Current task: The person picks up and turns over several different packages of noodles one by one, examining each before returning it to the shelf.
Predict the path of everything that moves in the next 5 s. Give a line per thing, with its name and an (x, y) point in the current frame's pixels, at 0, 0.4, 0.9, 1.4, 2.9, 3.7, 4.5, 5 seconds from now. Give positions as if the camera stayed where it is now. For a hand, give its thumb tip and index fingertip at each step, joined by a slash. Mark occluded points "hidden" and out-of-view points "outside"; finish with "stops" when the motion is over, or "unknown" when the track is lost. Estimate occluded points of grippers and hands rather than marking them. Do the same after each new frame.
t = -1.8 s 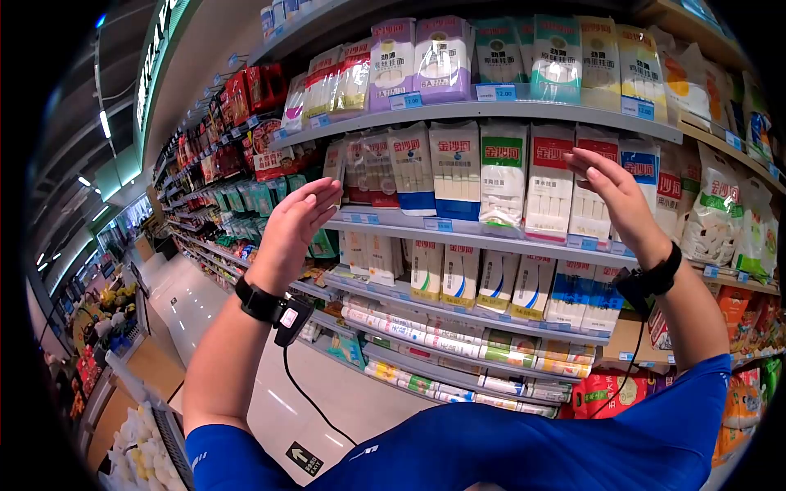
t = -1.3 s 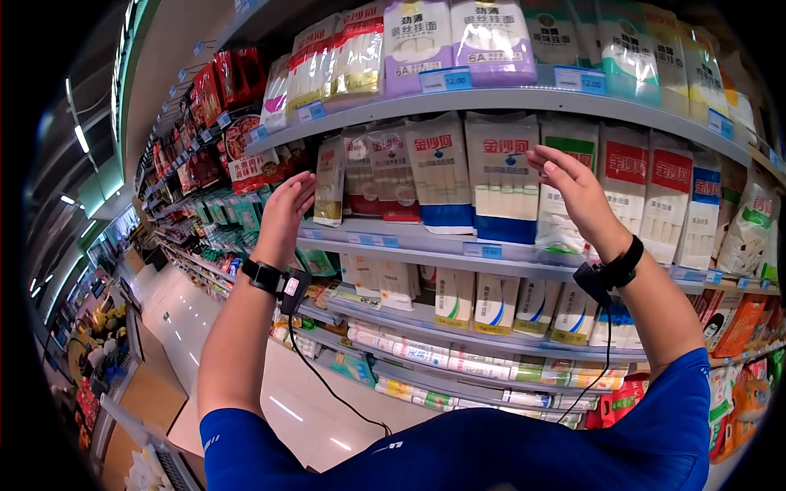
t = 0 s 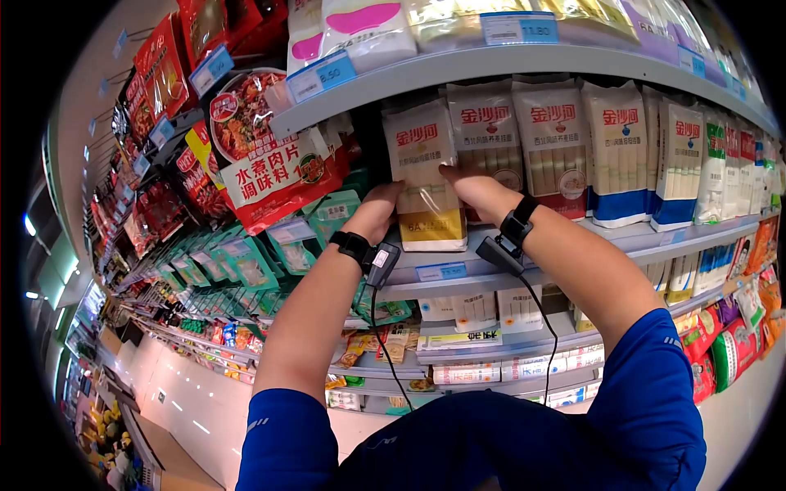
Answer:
noodle package with gold band: (425, 176) (422, 175) (417, 166) (419, 172) (450, 176) (431, 182) (419, 190) (423, 169)
left hand: (403, 179)/(412, 180) (413, 188)/(413, 175) (404, 183)/(398, 165) (408, 192)/(399, 174) (436, 198)/(413, 164) (435, 203)/(422, 181) (428, 177)/(421, 168) (409, 162)/(399, 137)
right hand: (441, 163)/(435, 171) (434, 178)/(444, 166) (432, 168)/(448, 155) (434, 177)/(451, 169) (459, 193)/(450, 179) (460, 183)/(449, 167) (435, 197)/(427, 177) (437, 177)/(449, 146)

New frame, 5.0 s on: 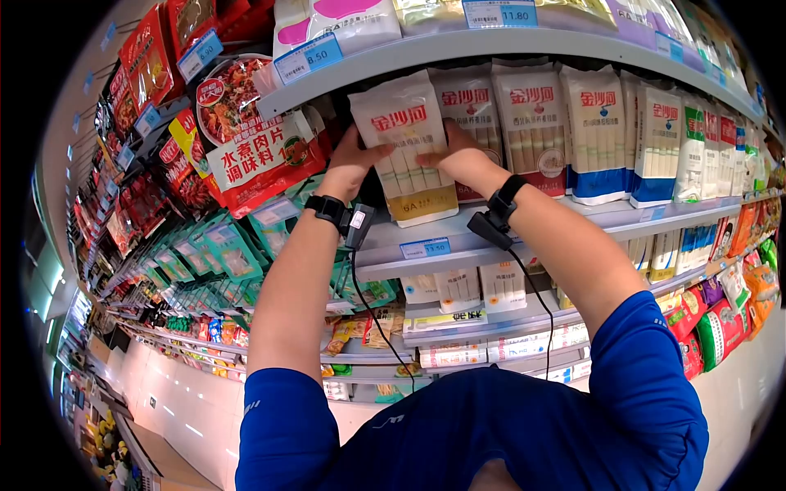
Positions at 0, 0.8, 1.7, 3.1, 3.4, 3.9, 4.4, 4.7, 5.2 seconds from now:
noodle package with red band: (468, 120) (468, 120) (468, 120) (469, 136) (463, 136) (478, 112) (494, 196) (495, 198) (492, 187)
left hand: (392, 142)/(381, 119) (399, 131)/(396, 132) (391, 136)/(378, 126) (468, 134)/(456, 129) (458, 144)/(455, 137) (460, 165)/(455, 127) (475, 186)/(479, 168) (473, 188)/(476, 168) (531, 234)/(454, 166)
right hand: (418, 156)/(430, 126) (425, 160)/(446, 151) (414, 212)/(427, 214) (497, 113)/(484, 127) (483, 148)/(491, 120) (503, 157)/(522, 102) (522, 181)/(519, 158) (521, 183)/(520, 160) (490, 227)/(517, 165)

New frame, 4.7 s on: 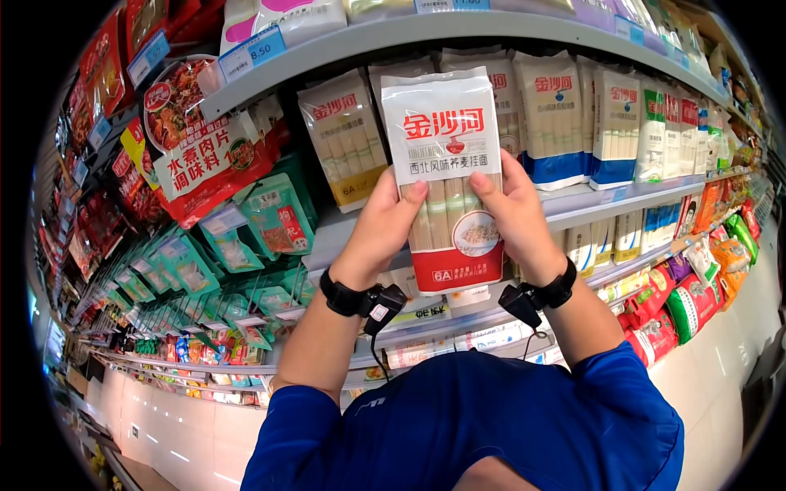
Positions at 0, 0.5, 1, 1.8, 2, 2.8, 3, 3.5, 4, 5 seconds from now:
noodle package with red band: (446, 182) (439, 170) (429, 202) (455, 174) (454, 183) (407, 168) (396, 168) (412, 187) (414, 140) (412, 121)
left hand: (424, 178)/(427, 158) (488, 221)/(403, 156) (418, 234)/(463, 187) (432, 209)/(435, 190) (431, 196)/(432, 186) (477, 223)/(448, 162) (437, 191)/(424, 151) (405, 183)/(426, 160) (388, 111)/(387, 113) (400, 117)/(384, 119)
right hand: (475, 169)/(473, 146) (443, 217)/(469, 149) (479, 171)/(470, 145) (487, 178)/(502, 130) (483, 170)/(500, 131) (449, 240)/(448, 156) (452, 244)/(427, 171) (447, 194)/(439, 162) (427, 132)/(446, 121) (429, 140)/(433, 128)

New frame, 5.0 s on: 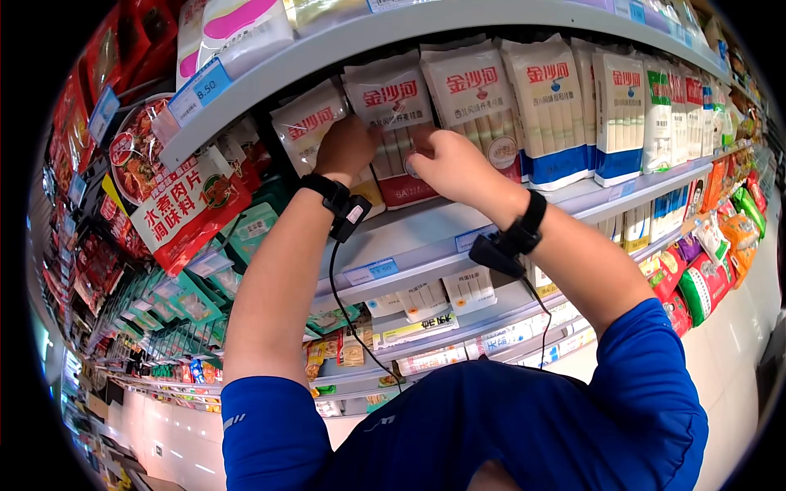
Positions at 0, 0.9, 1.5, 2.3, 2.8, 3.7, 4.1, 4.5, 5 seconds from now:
noodle package with red band: (474, 108) (485, 112) (477, 133) (596, 306) (658, 325) (653, 364) (663, 373) (681, 339) (615, 256)
left hand: (380, 126)/(364, 130) (460, 137)/(437, 124) (446, 169)/(420, 131) (568, 313)/(549, 284) (641, 348)/(604, 319) (643, 362)/(633, 330) (663, 356)/(655, 338) (649, 351)/(622, 324) (598, 278)/(567, 244)
right hand: (412, 153)/(416, 137) (519, 157)/(521, 138) (504, 154)/(502, 118) (612, 294)/(602, 263) (655, 310)/(651, 279) (664, 340)/(644, 321) (639, 407)/(664, 353) (669, 361)/(659, 328) (623, 277)/(606, 252)

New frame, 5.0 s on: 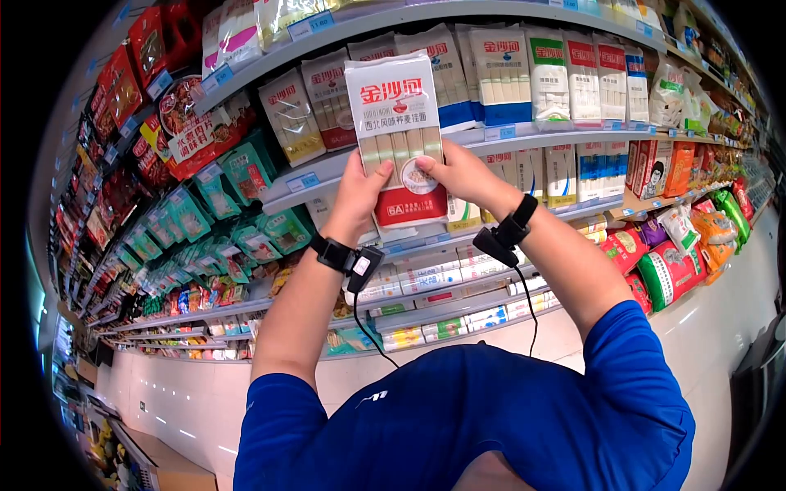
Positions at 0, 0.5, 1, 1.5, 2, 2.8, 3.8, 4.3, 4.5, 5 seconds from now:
noodle package with red band: (398, 140) (360, 97) (344, 93) (332, 103) stops
noodle package with blue band: (442, 76) (442, 76) (442, 76) (442, 76) (442, 76) (435, 79) (426, 81) (455, 119) (444, 179) (418, 235)
left hand: (391, 155)/(384, 143) (351, 96)/(356, 103) (336, 97)/(334, 92) (327, 119)/(322, 116) (330, 116)/(329, 119) (409, 86)/(398, 94) (419, 94)/(406, 84) (442, 138)/(425, 126) (424, 190)/(414, 179) (394, 248)/(395, 239)
right hand: (419, 158)/(418, 149) (366, 98)/(376, 105) (354, 97)/(366, 92) (340, 113)/(353, 106) (343, 111)/(358, 108) (456, 65)/(461, 70) (453, 89)/(459, 76) (481, 134)/(480, 112) (463, 183)/(462, 169) (433, 237)/(437, 221)

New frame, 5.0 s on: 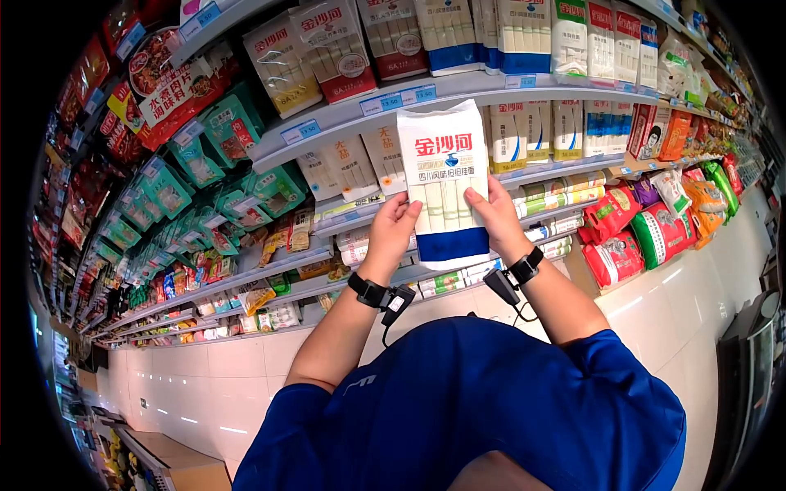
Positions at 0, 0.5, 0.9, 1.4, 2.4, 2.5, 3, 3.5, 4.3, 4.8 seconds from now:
noodle package with blue band: (446, 185) (437, 215) (437, 175) (476, 130) (539, 22) stops
noodle package with blue band: (447, 29) (447, 29) (447, 29) (447, 29) (447, 29) (447, 29) (447, 29) (446, 22) (453, 21) (470, 92)
left hand: (419, 200)/(416, 190) (430, 220)/(418, 201) (424, 200)/(420, 177) (470, 149)/(458, 132) (533, 28)/(513, 21) (528, 30)/(508, 26) (530, 33)/(505, 28) (436, 13)/(422, 15) (448, 35)/(439, 22) (464, 95)/(444, 85)
right hand: (466, 186)/(465, 169) (446, 188)/(423, 194) (461, 173)/(460, 168) (496, 146)/(512, 131) (555, 25)/(560, 17) (552, 23)/(559, 16) (552, 29)/(563, 19) (539, 47)/(538, 36) (480, 28)/(485, 7) (497, 85)/(486, 70)

